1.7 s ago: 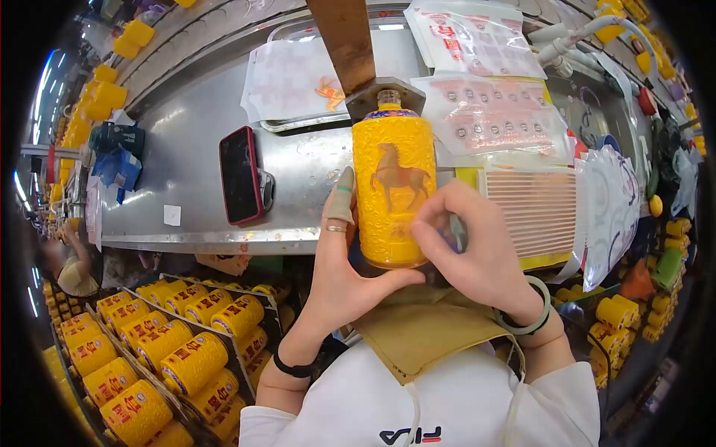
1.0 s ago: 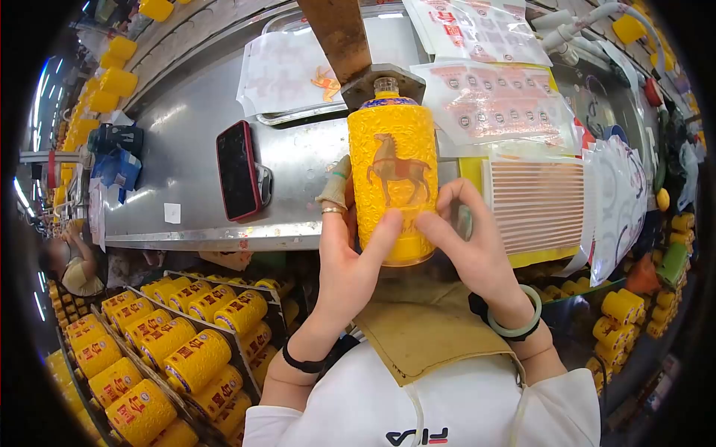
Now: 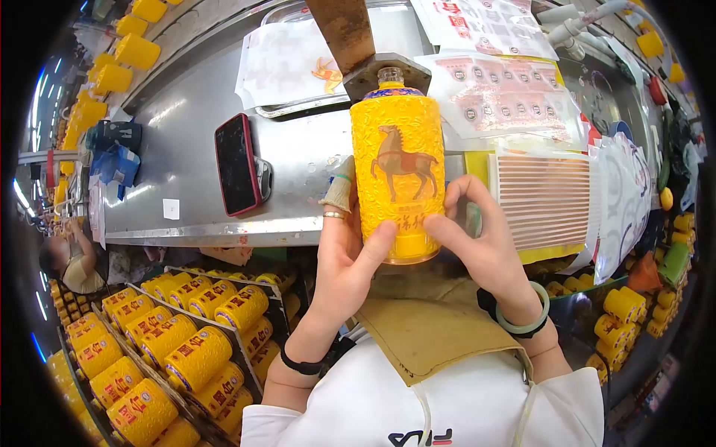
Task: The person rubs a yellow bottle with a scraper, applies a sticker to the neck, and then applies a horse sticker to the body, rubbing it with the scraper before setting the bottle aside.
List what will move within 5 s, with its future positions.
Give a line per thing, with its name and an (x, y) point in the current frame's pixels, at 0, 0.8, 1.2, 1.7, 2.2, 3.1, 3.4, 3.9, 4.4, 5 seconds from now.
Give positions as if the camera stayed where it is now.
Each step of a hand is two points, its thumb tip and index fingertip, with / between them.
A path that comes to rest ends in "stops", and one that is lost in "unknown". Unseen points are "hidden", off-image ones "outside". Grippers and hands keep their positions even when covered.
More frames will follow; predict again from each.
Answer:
green and black scraper: hidden hidden (479, 218) (410, 206) (464, 197) (441, 249) (463, 241) (463, 237) (454, 241) (446, 251)

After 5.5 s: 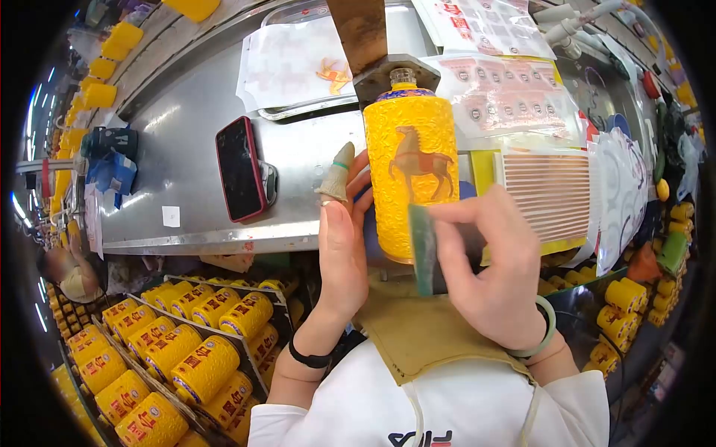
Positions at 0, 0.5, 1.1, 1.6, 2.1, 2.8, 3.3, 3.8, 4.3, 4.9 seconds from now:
green and black scraper: (431, 249) (475, 245) (457, 248) (459, 196) (481, 196) (494, 148) (456, 108) (536, 124) (548, 148) (580, 169)
left hand: (326, 199)/(349, 147) (423, 278)/(363, 186) (420, 245)/(402, 206) (423, 245)/(385, 185) (470, 271)/(424, 164) (429, 237)/(382, 165) (421, 242)/(384, 190) (446, 243)/(373, 174) (433, 248)/(369, 162) (460, 254)/(370, 167)
right hand: (447, 228)/(446, 217) (488, 223)/(487, 217) (476, 223)/(474, 212) (479, 164)/(478, 156) (497, 172)/(492, 164) (501, 147)/(489, 106) (467, 101)/(454, 68) (546, 111)/(549, 82) (525, 150)/(525, 113) (563, 154)/(560, 145)

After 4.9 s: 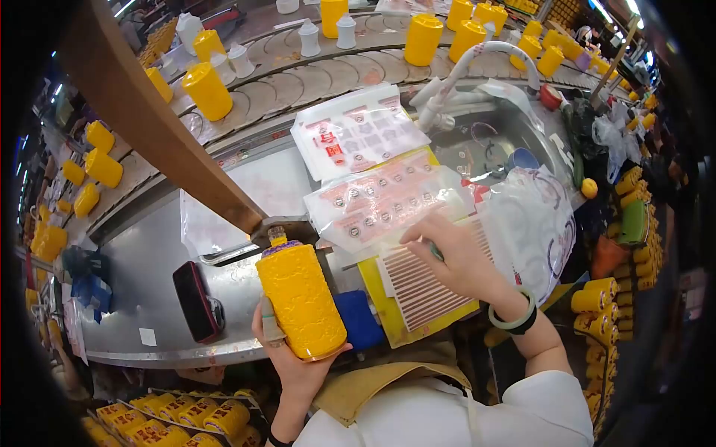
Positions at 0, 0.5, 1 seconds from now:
right hand: (412, 247)/(411, 240) (393, 153)/(390, 148) (472, 148)/(472, 153)

